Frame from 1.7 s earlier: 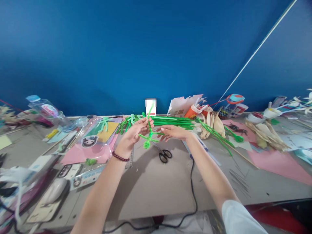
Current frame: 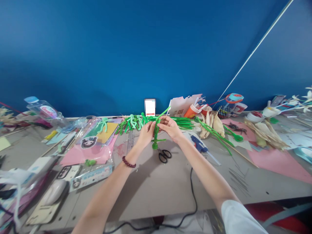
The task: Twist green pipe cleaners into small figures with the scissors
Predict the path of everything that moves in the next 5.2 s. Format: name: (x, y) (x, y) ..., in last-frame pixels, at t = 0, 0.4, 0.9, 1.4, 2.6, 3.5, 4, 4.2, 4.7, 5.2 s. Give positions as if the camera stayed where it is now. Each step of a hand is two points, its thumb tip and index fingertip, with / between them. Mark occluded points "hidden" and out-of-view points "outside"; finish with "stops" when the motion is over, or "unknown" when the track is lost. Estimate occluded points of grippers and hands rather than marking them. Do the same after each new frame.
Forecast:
green pipe cleaner figure: (156, 133) (156, 134) (160, 134) (159, 133) (150, 130) (150, 131) (145, 144) (144, 149) (148, 158) (150, 160)
black-handled scissors: (163, 155) (163, 155) (163, 155) (163, 155) (163, 155) (161, 154) (166, 150) (168, 142) (162, 151) (161, 152)
left hand: (164, 121)/(162, 129) (163, 122)/(162, 130) (165, 122)/(165, 128) (166, 125)/(164, 124) (160, 119)/(161, 121) (159, 120)/(159, 118) (155, 134)/(154, 132) (154, 140)/(153, 136) (160, 146)/(158, 143) (162, 148)/(160, 146)
right hand: (164, 124)/(166, 119) (164, 125)/(166, 120) (166, 122)/(169, 119) (167, 121)/(169, 118) (167, 123)/(168, 122) (168, 158)/(170, 155) (177, 151)/(177, 150) (176, 146)/(177, 144) (166, 154)/(173, 155) (166, 155)/(173, 158)

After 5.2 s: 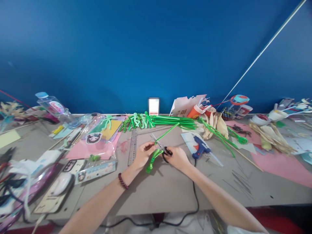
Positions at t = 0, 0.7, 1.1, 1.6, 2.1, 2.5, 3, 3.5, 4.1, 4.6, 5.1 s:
green pipe cleaner figure: (153, 158) (153, 158) (150, 156) (148, 161) (151, 163) (150, 164) (150, 167) stops
left hand: (165, 146)/(163, 145) (165, 145)/(163, 145) (163, 144)/(163, 144) (165, 148)/(164, 149) (168, 152)/(167, 155) (168, 154)/(167, 157) (169, 155)/(168, 159) stops
right hand: (168, 154)/(175, 157) (168, 153)/(176, 160) (171, 151)/(176, 154) (172, 153)/(173, 153) (170, 152)/(167, 150) (170, 154)/(168, 153) (170, 154)/(168, 155) (170, 154)/(167, 154) (170, 154)/(168, 156) (170, 154)/(168, 155) (170, 155)/(169, 158)

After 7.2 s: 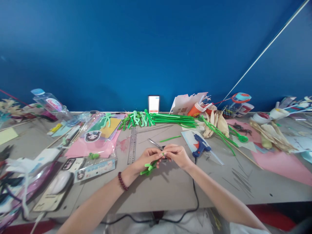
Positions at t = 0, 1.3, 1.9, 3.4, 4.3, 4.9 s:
left hand: (170, 155)/(170, 158) (170, 154)/(170, 158) (170, 153)/(169, 155) (168, 148)/(168, 151) (169, 149)/(169, 153) (170, 150)/(168, 154)
right hand: (170, 153)/(169, 155) (170, 153)/(168, 155) (170, 151)/(168, 152) stops

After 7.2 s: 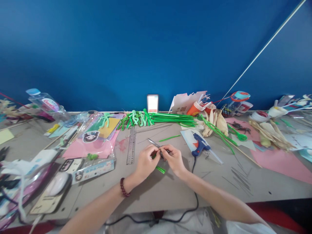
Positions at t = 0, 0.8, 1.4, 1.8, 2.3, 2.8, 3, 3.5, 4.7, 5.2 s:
green pipe cleaner figure: (158, 168) (156, 164) (158, 166) (155, 164) (158, 160) (159, 158) (162, 155) (158, 150) (154, 143) (153, 142)
left hand: (165, 151)/(166, 155) (165, 148)/(167, 152) (169, 150)/(170, 154) (169, 149)/(169, 152) (165, 148)/(166, 149) (167, 151)/(167, 149) (167, 151)/(168, 151) (147, 134)/(155, 133) (161, 143)/(159, 141) (161, 144)/(159, 139)
right hand: (168, 149)/(166, 150) (169, 147)/(166, 146) (171, 145)/(170, 151) (173, 144)/(171, 145) (173, 143)/(174, 151) (169, 146)/(169, 148) (173, 142)/(173, 145) (180, 138)/(180, 139) (179, 139)/(175, 139) (177, 143)/(175, 142)

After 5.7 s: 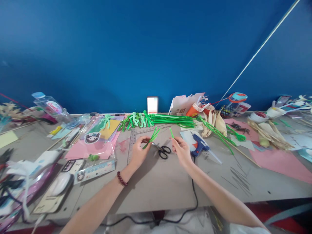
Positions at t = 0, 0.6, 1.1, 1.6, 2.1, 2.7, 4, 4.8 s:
green pipe cleaner figure: (151, 140) (157, 143) (161, 147) (161, 148) (160, 147) (160, 148) (160, 149) (163, 152)
short green pipe cleaner piece: (173, 136) (172, 149) (172, 162) (171, 163) hidden hidden (173, 160) (176, 162)
left hand: (158, 142)/(156, 139) (160, 146)/(163, 143) (162, 150)/(166, 147) (163, 150)/(166, 147) (163, 150)/(166, 142) (166, 151)/(167, 149) (165, 148)/(168, 151) (168, 152)/(169, 151)
right hand: (178, 139)/(176, 140) (171, 149)/(166, 146) (169, 147)/(168, 147) (168, 149)/(167, 149) (168, 149)/(168, 148) (169, 149)/(168, 149) (169, 149)/(168, 148) (171, 150)/(171, 150)

